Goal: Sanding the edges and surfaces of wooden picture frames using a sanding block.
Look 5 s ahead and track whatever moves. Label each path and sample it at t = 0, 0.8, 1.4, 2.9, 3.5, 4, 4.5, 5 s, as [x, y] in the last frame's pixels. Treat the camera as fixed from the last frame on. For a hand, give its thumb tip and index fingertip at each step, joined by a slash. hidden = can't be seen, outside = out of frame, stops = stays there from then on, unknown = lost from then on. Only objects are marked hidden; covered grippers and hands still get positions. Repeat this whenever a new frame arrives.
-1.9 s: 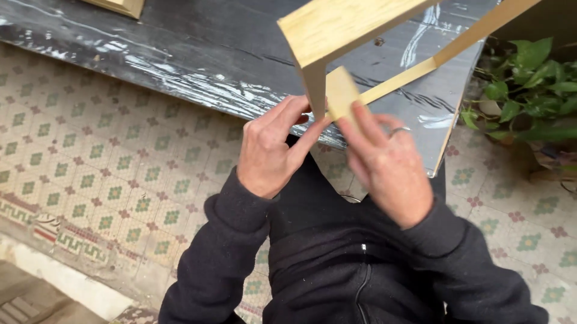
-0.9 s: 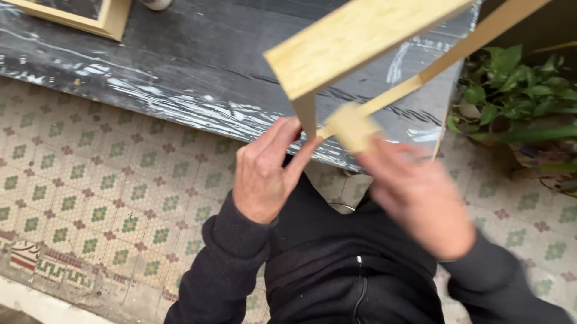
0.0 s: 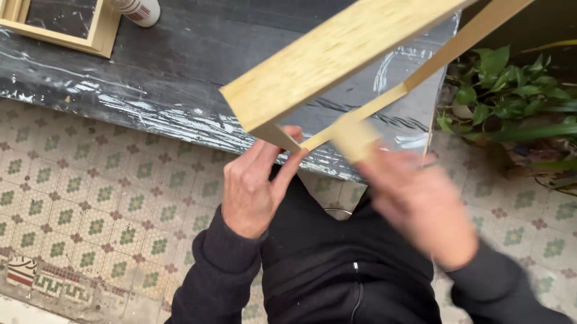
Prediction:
rectangular wooden picture frame: [352, 59] [346, 61] [342, 59] [284, 22] [288, 34] [298, 33] [303, 36] [312, 50]
long sanding block: [379, 167] [337, 156] [346, 151] [416, 129] [409, 115] [413, 114] [407, 131] [345, 164]
left hand: [300, 149]/[292, 128] [302, 151]/[294, 131] [299, 152]/[292, 128] [271, 115]/[267, 96] [268, 108]/[264, 97] [269, 103]/[265, 90] [271, 98]/[267, 86] [274, 101]/[267, 85]
right hand: [381, 187]/[362, 149] [344, 183]/[329, 146] [356, 177]/[343, 142] [403, 151]/[395, 115] [398, 147]/[387, 113] [399, 143]/[389, 112] [392, 155]/[378, 119] [356, 183]/[336, 150]

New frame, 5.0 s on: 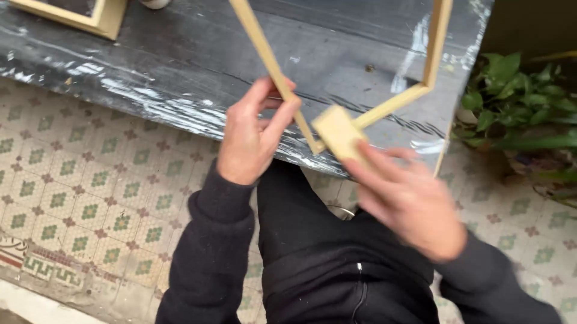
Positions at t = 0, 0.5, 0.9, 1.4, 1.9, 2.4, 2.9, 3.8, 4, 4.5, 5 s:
rectangular wooden picture frame: [343, 50] [355, 65] [356, 62] [353, 60] [353, 71] [355, 73] [356, 70] [332, 41] [307, 23] [281, 10] [501, 53]
long sanding block: [365, 171] [355, 166] [365, 172] [354, 176] [350, 169] [354, 157] [352, 175] [444, 163] [483, 207] [492, 196] [426, 162]
left hand: [297, 101]/[291, 84] [299, 99]/[293, 81] [300, 96]/[293, 78] [299, 98]/[292, 78] [297, 96]/[292, 78] [299, 97]/[291, 81] [296, 95]/[290, 77] [295, 100]/[289, 84] [292, 115]/[288, 95] [317, 152]/[306, 124] [393, 133]/[385, 73]
right hand: [374, 191]/[358, 156] [352, 181]/[345, 148] [357, 188]/[349, 156] [354, 192]/[345, 160] [345, 190]/[340, 159] [345, 182]/[342, 149] [340, 193]/[334, 162] [437, 190]/[440, 153] [477, 233]/[487, 204] [480, 226]/[494, 194] [415, 194]/[417, 157]

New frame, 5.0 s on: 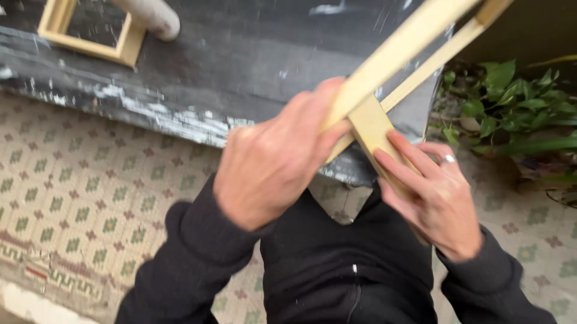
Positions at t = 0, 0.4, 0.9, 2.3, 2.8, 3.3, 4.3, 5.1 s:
rectangular wooden picture frame: [406, 59] [416, 92] [400, 90] [409, 86] [400, 89] [395, 93] stops
long sanding block: [389, 157] [375, 170] [370, 154] [387, 151] [361, 149] [434, 98] [417, 118] [475, 107]
left hand: [338, 125]/[325, 79] [370, 148]/[355, 78] [324, 155]/[312, 135] [323, 157]/[312, 135] [321, 156]/[308, 141] [313, 165]/[306, 150] [315, 159]/[306, 145] [311, 161]/[304, 145]
right hand: [384, 187]/[380, 153] [354, 183]/[348, 163] [369, 181]/[359, 147] [390, 176]/[364, 145] [369, 183]/[351, 149] [435, 119]/[421, 92] [437, 137]/[400, 117] [462, 115]/[434, 87]

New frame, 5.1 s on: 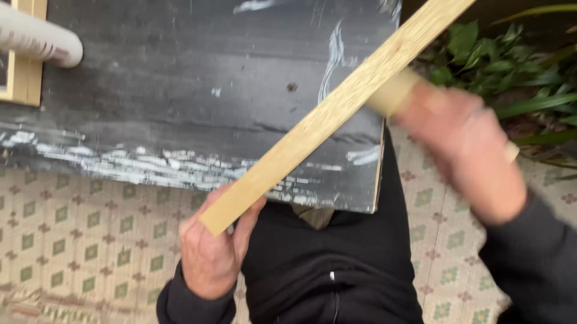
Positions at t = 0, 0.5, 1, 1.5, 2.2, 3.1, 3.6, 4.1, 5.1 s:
rectangular wooden picture frame: [335, 110] [331, 109] [315, 119] [309, 122] [307, 119] [312, 114] [327, 106] [311, 114] [259, 93]
long sanding block: [428, 112] [378, 119] [370, 122] [401, 106] [379, 117] [372, 141] [343, 130] [354, 152] [311, 159]
left hand: [256, 202]/[241, 188] [234, 201]/[216, 185] [269, 176]/[259, 169] [267, 181]/[251, 174] [270, 176]/[259, 167] [268, 178]/[255, 167] [268, 174]/[252, 168] [229, 200]/[210, 180] [214, 162]/[199, 140]
right hand: [416, 120]/[380, 95] [380, 155]/[357, 118] [372, 159]/[350, 122] [399, 136]/[382, 102] [379, 151]/[358, 118] [391, 169]/[352, 144] [353, 166]/[324, 137] [357, 175]/[336, 144] [317, 181]/[298, 155]

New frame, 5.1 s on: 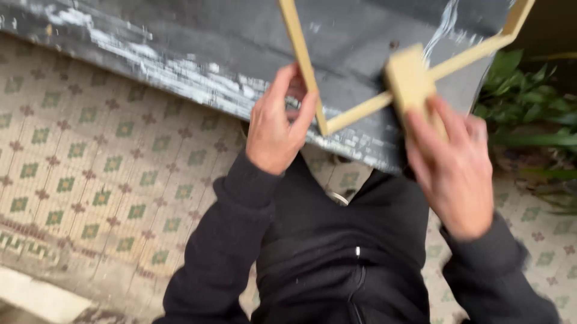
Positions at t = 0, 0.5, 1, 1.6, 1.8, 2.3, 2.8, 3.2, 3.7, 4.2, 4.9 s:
rectangular wooden picture frame: [401, 31] [402, 35] [411, 40] [411, 38] [402, 41] [406, 21] [398, 13] [381, 15] [371, 19] stops
long sanding block: [422, 117] [369, 154] [359, 152] [358, 156] [376, 141] [397, 152] [462, 86] [442, 99] [518, 80] [475, 101] [494, 88]
left hand: [315, 95]/[304, 67] [318, 92]/[310, 64] [322, 91]/[313, 60] [323, 91]/[314, 60] [319, 92]/[310, 62] [318, 93]/[308, 63] [314, 95]/[308, 70] [306, 100]/[303, 77] [298, 106]/[293, 84] stops
right hand: [415, 142]/[411, 109] [360, 179]/[354, 146] [347, 171]/[346, 139] [345, 176]/[344, 143] [364, 159]/[364, 124] [393, 178]/[384, 142] [450, 123]/[449, 80] [434, 137]/[433, 97] [504, 108]/[514, 70] [460, 141]/[466, 97] [480, 122]/[491, 82]

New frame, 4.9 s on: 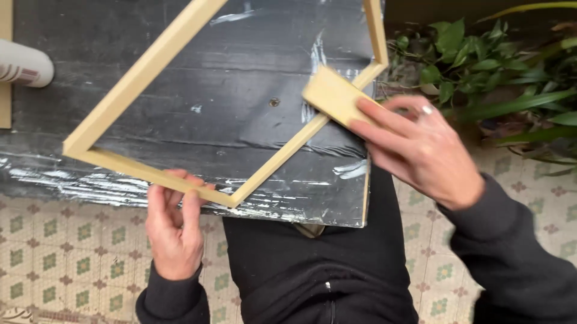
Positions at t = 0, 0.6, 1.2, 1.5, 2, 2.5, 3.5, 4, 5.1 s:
rectangular wooden picture frame: [234, 90] [230, 90] [231, 89] [238, 91] [258, 99] [288, 123] [312, 126] [310, 132] [302, 139]
long sanding block: [370, 119] [373, 115] [350, 125] [356, 131] [466, 169] [415, 216] [378, 203] [389, 199] [376, 199]
left hand: [193, 194]/[183, 175] [192, 195]/[183, 177] [191, 196]/[182, 176] [191, 193]/[182, 173] [211, 216]/[203, 195] [277, 233]/[278, 234] [337, 233]/[339, 222] [352, 232]/[372, 196] [352, 235]/[363, 190]
right hand: [374, 151]/[359, 118] [376, 151]/[362, 121] [359, 160]/[337, 132] [363, 157]/[340, 131] [458, 196]/[469, 157] [427, 223]/[436, 190] [383, 212]/[390, 174] [390, 206]/[398, 172] [375, 204]/[388, 166]

